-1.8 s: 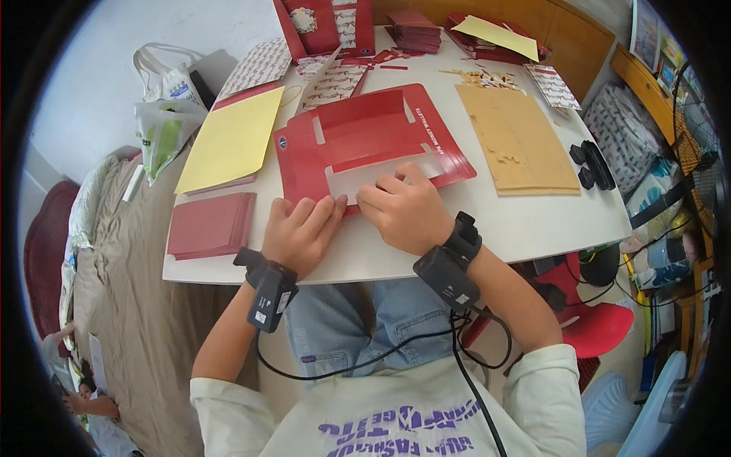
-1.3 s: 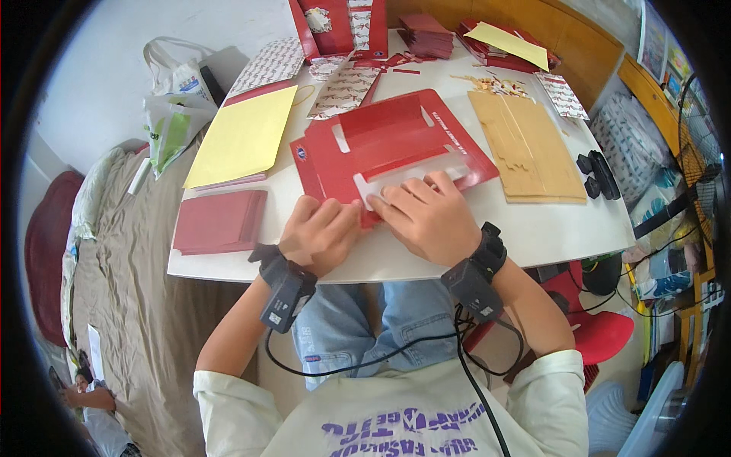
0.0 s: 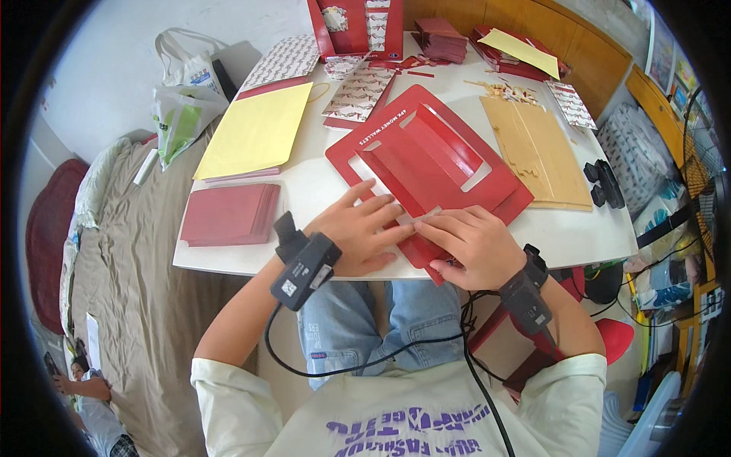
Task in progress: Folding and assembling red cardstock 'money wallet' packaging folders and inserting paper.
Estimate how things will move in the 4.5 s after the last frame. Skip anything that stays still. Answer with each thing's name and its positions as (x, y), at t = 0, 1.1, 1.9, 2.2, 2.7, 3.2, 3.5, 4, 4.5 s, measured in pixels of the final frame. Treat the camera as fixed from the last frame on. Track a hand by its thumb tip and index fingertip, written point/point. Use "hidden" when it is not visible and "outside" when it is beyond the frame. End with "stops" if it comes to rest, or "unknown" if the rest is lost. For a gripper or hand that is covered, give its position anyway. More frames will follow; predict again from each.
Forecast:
red cardstock money wallet folder: (425, 177) (400, 176) (391, 177) (394, 177) (387, 169) (393, 168) (401, 170) (410, 171) (428, 173)
left hand: (388, 249)/(411, 225) (403, 245)/(418, 228) (408, 243)/(426, 227) (410, 242)/(421, 230) (405, 248)/(416, 234) (394, 236)/(404, 227) (386, 232)/(397, 221) (384, 241)/(393, 230) (377, 239)/(385, 231)
right hand: (439, 260)/(422, 225) (446, 254)/(440, 233) (453, 246)/(450, 234) (453, 246)/(450, 235) (439, 247)/(438, 240) (431, 242)/(431, 234) (428, 244)/(427, 236) (414, 241)/(413, 234) (413, 239)/(410, 231)

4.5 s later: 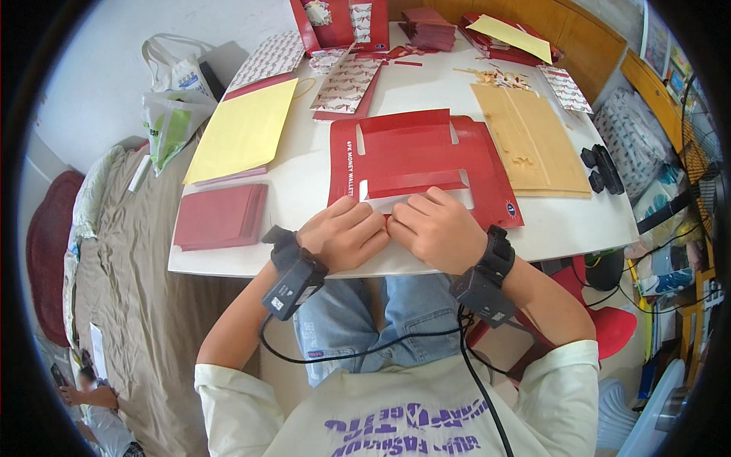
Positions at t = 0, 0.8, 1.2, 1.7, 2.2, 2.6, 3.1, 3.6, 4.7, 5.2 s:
red cardstock money wallet folder: (417, 165) (409, 161) (405, 160) (400, 158) (399, 158) (400, 159) (392, 164) (389, 161) (399, 162) (400, 159)
left hand: (367, 234)/(375, 226) (353, 227)/(355, 219) (358, 228)/(360, 222) (375, 222)/(376, 217) (370, 215)/(367, 213) (373, 221)/(368, 212) (365, 232)/(369, 215) (369, 223)/(376, 215) (362, 226)/(370, 215) (338, 227)/(343, 212)
right hand: (403, 233)/(401, 225) (417, 233)/(416, 228) (427, 225)/(428, 220) (429, 222)/(429, 215) (434, 221)/(433, 215) (434, 221)/(432, 215) (433, 225)/(430, 219) (436, 224)/(436, 218) (424, 224)/(426, 220) (416, 221)/(418, 217)

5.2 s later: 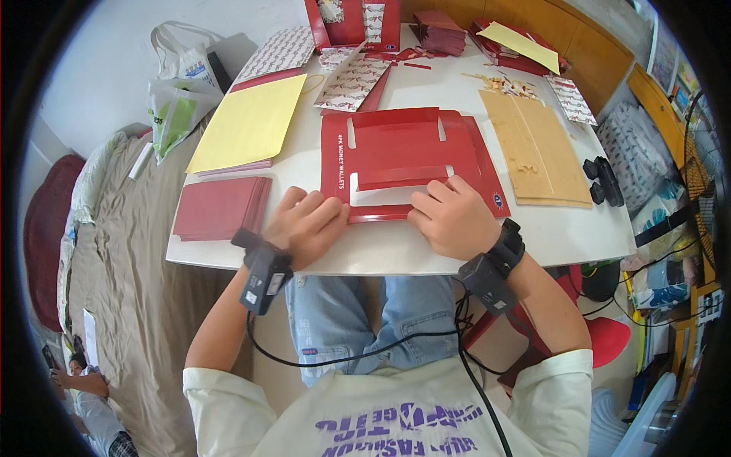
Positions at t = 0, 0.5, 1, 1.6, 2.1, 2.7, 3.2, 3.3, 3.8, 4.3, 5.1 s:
red cardstock money wallet folder: (405, 160) (410, 160) (406, 159) (398, 160) (392, 161) (399, 168) (391, 165) (390, 164) (392, 163) (397, 197) (404, 205)
left hand: (339, 225)/(345, 210) (346, 222)/(349, 215) (358, 223)/(359, 217) (373, 220)/(375, 214) (388, 227)/(394, 214) (345, 237)/(349, 209) (355, 240)/(359, 219) (356, 240)/(362, 218) (358, 241)/(362, 218) (303, 236)/(337, 211) (345, 273)/(369, 243)
right hand: (419, 223)/(421, 219) (388, 222)/(394, 218) (419, 218)/(423, 214) (430, 217)/(430, 210) (441, 217)/(444, 212) (449, 239)/(449, 208) (434, 224)/(429, 212) (434, 222)/(429, 210) (428, 224)/(423, 210) (465, 239)/(456, 232) (432, 305)/(433, 274)

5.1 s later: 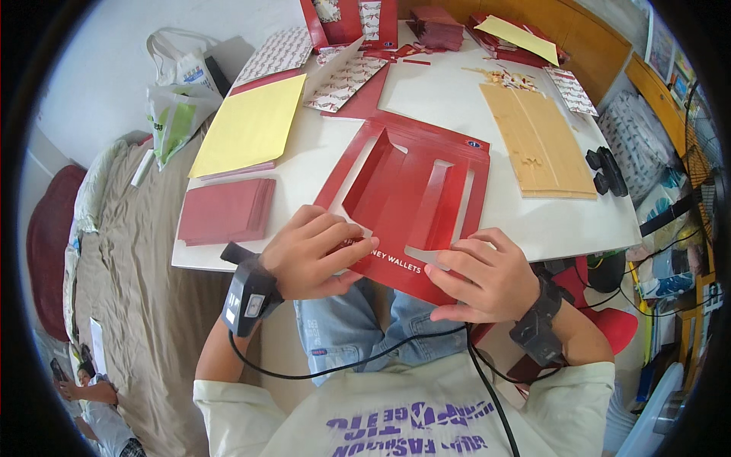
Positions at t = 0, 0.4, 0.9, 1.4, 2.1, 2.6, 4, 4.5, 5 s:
red cardstock money wallet folder: (408, 202) (416, 160) (419, 176) (403, 215) (397, 125) (397, 159) (385, 173) (383, 172) (390, 168)
left hand: (350, 272)/(373, 241) (332, 151)/(362, 123) (332, 55)/(330, 51) (352, 130)/(341, 128) (242, 27)/(254, 24) (322, 189)/(326, 177) (362, 250)/(371, 238) (361, 247)/(365, 235) (344, 233)/(355, 220)
right hand: (438, 301)/(438, 271) (504, 183)/(491, 162) (529, 65)/(506, 62) (451, 134)/(446, 118) (575, 33)/(551, 10) (497, 175)/(491, 160) (427, 247)/(416, 233) (429, 231)/(422, 227) (431, 228)/(424, 224)

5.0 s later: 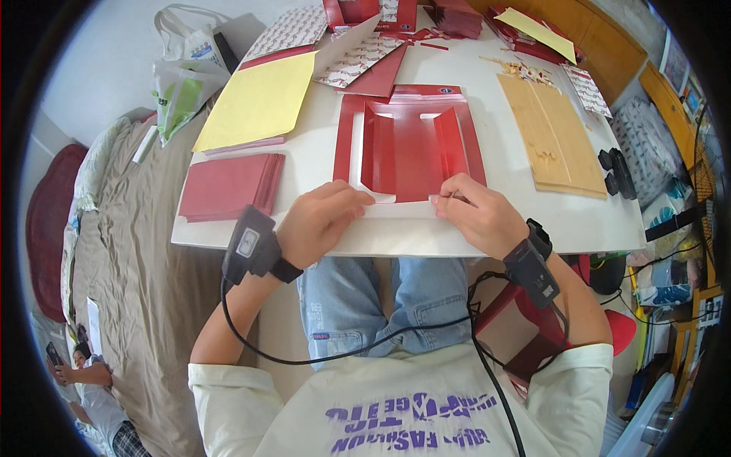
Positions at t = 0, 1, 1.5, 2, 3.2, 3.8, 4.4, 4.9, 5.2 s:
red cardstock money wallet folder: (408, 149) (422, 137) (442, 171) (424, 186) (435, 190) (451, 184) (429, 167) (426, 160) (429, 161)
left hand: (357, 212)/(368, 199) (324, 134)/(326, 114) (337, 84)/(329, 74) (354, 106)/(339, 103) (349, 222)/(374, 201) (372, 241)/(382, 229) (377, 247)/(400, 226) (382, 246)/(404, 226) (391, 241)/(406, 233)
right hand: (446, 212)/(440, 208) (541, 119)/(529, 99) (540, 71)/(529, 62) (477, 105)/(473, 80) (496, 231)/(474, 219) (497, 289)/(474, 256) (484, 264)/(473, 238) (469, 248)/(468, 231) (477, 240)/(472, 242)

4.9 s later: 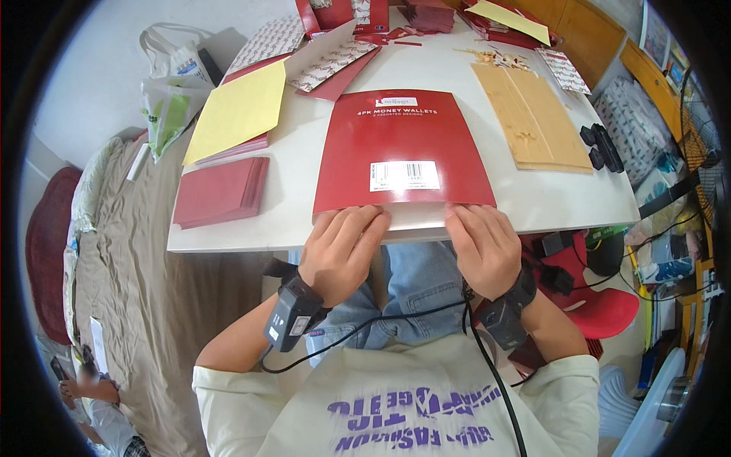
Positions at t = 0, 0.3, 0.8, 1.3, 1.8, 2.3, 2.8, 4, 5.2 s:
red cardstock money wallet folder: (400, 149) (401, 148) (406, 110) (406, 61) (399, 72) (399, 81) (393, 92) (391, 99) (380, 117)
left hand: (365, 236)/(384, 213) (372, 229)/(384, 218) (371, 155)/(398, 131) (386, 10)/outside (391, 7)/outside (393, 11)/outside (392, 14)/outside (393, 2)/outside (436, 23)/outside
right hand: (452, 231)/(447, 213) (459, 223)/(452, 223) (473, 150)/(458, 138) (463, 12)/outside (452, 14)/outside (439, 13)/outside (437, 14)/outside (470, 20)/outside (459, 33)/outside

